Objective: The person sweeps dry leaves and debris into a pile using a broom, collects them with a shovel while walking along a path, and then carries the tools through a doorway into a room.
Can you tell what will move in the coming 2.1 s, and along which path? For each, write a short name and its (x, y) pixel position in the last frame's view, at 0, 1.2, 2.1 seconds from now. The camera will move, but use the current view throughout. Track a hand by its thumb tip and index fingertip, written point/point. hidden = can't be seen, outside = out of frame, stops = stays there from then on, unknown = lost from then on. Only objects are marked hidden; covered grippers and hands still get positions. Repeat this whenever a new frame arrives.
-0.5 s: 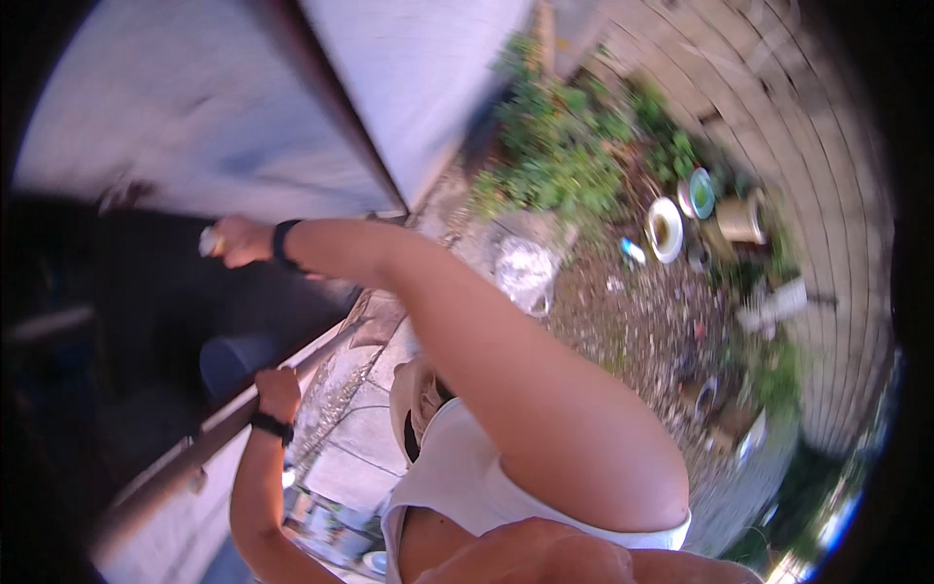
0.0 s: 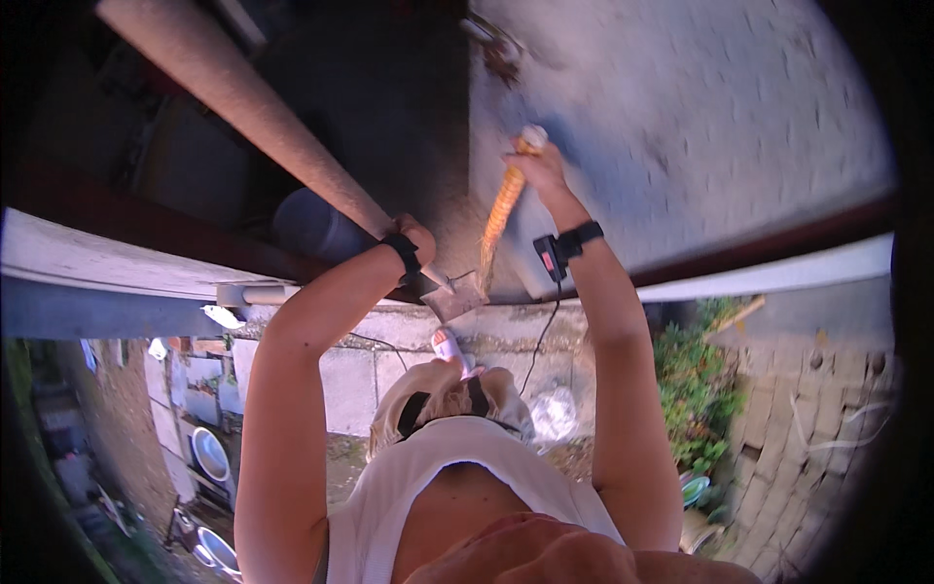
long-handled shovel: (328, 182) (253, 134) (205, 172)
short straw broom: (504, 204) (491, 162) (403, 59)
diamond-plate metal door: (657, 146) (611, 43) (565, 71)
left hand: (415, 253)/(414, 249) (344, 148)/(343, 148) (283, 150)/(280, 152)
right hand: (507, 159)/(515, 145) (511, 155)/(514, 139) (406, 58)/(409, 54)

